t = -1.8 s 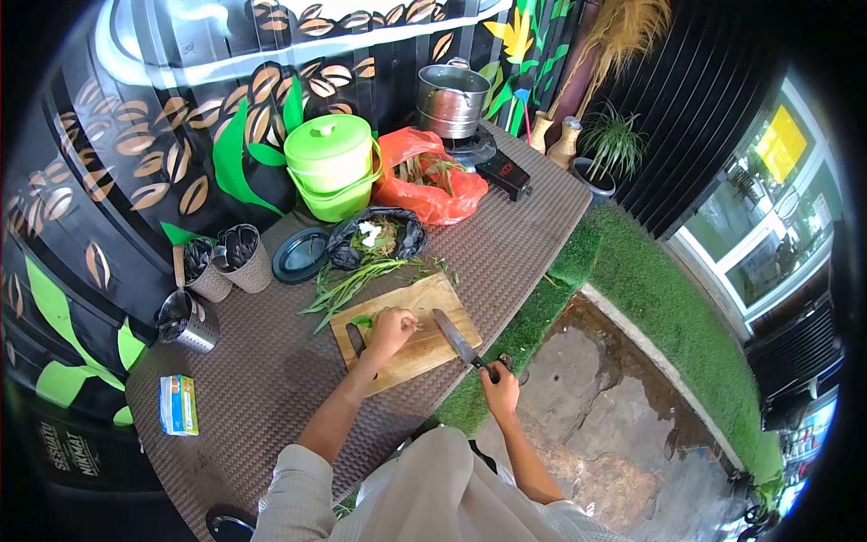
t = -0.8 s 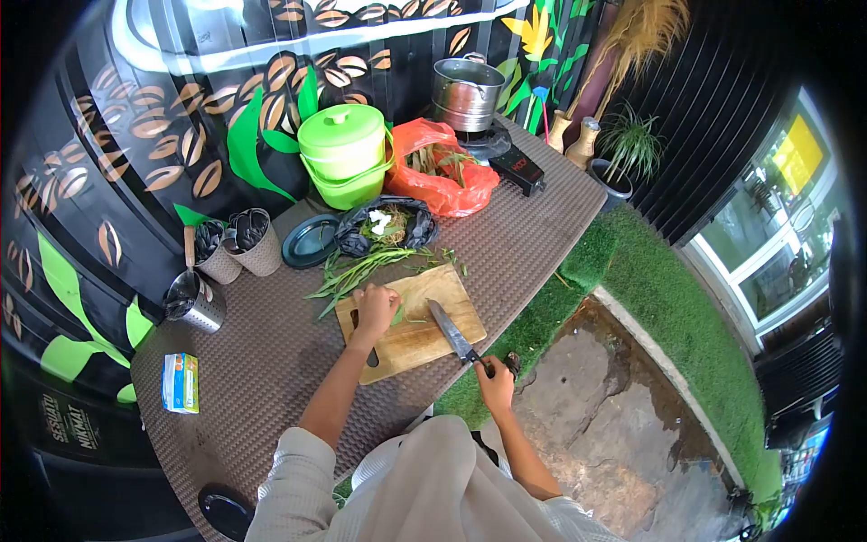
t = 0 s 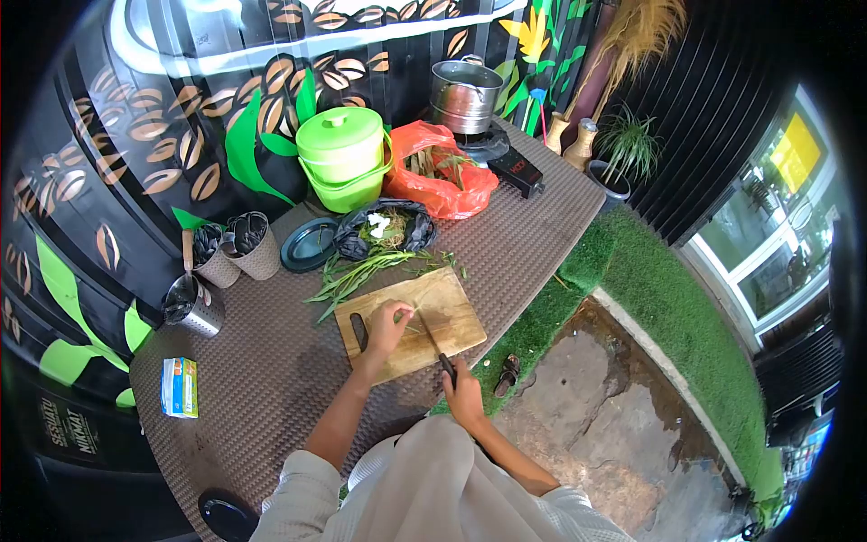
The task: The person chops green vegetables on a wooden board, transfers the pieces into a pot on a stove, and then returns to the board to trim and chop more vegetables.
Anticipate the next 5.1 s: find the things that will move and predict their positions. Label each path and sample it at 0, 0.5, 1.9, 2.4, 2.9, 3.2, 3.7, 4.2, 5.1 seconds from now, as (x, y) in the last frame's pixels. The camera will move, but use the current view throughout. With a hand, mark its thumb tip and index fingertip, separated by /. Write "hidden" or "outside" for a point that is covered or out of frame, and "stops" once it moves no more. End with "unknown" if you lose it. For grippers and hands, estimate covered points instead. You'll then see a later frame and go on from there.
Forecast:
kitchen knife with black handle: (436, 346) (449, 325) (442, 323) (437, 316) (436, 317) (433, 313) (441, 316) (437, 311) (432, 317)
small leafy green sprigs: (405, 318) (425, 324) (421, 326) stops
left hand: (410, 309)/(410, 305) (428, 329)/(433, 324) (425, 332)/(432, 322) (426, 329)/(432, 324) (427, 327)/(428, 324) (427, 328)/(428, 324) (428, 332)/(436, 326) (426, 325)/(430, 313) (425, 325)/(423, 322)
right hand: (444, 371)/(453, 364) (458, 351)/(468, 347) (448, 349)/(458, 343) (442, 343)/(453, 335) (439, 343)/(451, 338) (436, 340)/(448, 332) (447, 342)/(458, 340) (442, 340)/(455, 334) (432, 347)/(450, 337)

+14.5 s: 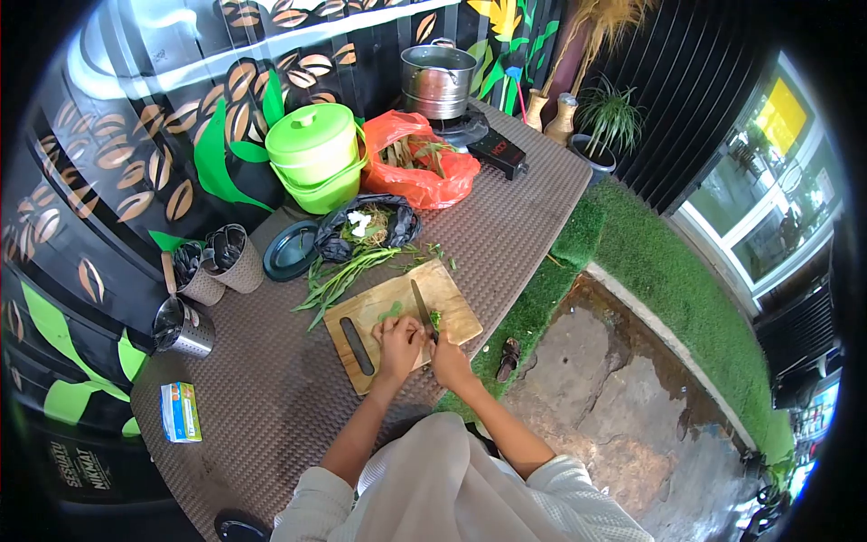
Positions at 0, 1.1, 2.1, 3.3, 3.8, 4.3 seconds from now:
small leafy green sprigs: (410, 328) (405, 326) (389, 310) (410, 319) (412, 324) (411, 327)
left hand: (420, 328)/(418, 326) (419, 329)/(416, 327) (397, 301)/(394, 298) (409, 316)/(413, 315) (411, 322)/(414, 317) (418, 322)/(418, 318)
right hand: (431, 340)/(443, 333) (433, 345)/(445, 337) (440, 357)/(451, 354) (442, 353)/(453, 349) (444, 350)/(454, 346) (436, 352)/(448, 347)

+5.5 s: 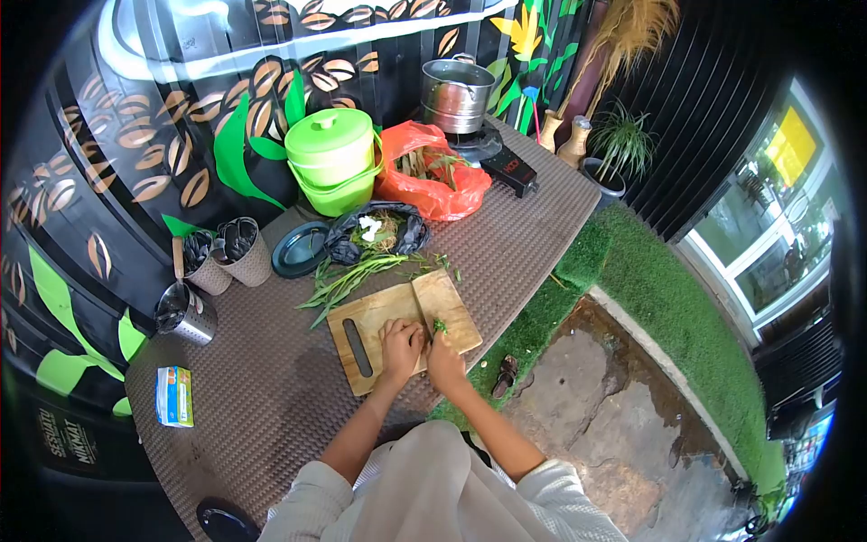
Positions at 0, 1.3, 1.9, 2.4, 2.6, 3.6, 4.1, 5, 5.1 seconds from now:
kitchen knife with black handle: (421, 314) (419, 318) (416, 326) (415, 317) (413, 329) (406, 328) (420, 324) stops
left hand: (418, 329)/(419, 326) (413, 328)/(411, 323) (412, 334)/(410, 328) (412, 336)/(410, 332) (408, 336)/(409, 332) (401, 336)/(398, 322) (411, 333)/(408, 317) (412, 335)/(410, 332) (412, 336)/(411, 334)
right hand: (427, 342)/(440, 335) (427, 347)/(437, 340) (418, 358)/(431, 350) (422, 349)/(433, 342) (419, 359)/(431, 351) (412, 359)/(424, 350) (427, 353)/(439, 347) stops

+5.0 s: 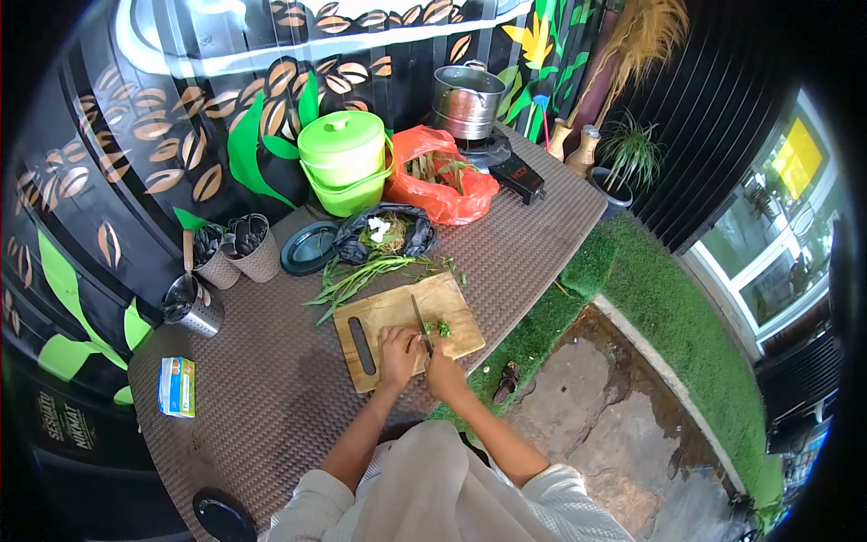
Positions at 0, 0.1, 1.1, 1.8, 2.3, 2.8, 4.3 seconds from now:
kitchen knife with black handle: (421, 325) (418, 326) (419, 332) (416, 328) (416, 332) (417, 324) (422, 345)
small leafy green sprigs: (417, 337) (416, 340) (414, 342) (409, 340) (408, 341) (435, 329) (435, 329)
bunch of long green stalks: (351, 279) (351, 279) (351, 279) (351, 279) (351, 279) (351, 279) (366, 332)
left hand: (416, 335)/(415, 332) (417, 335)/(415, 333) (412, 337)/(408, 320) (409, 336)/(405, 327) (410, 339)/(406, 328) (400, 328)/(394, 324) (375, 319)/(373, 310)

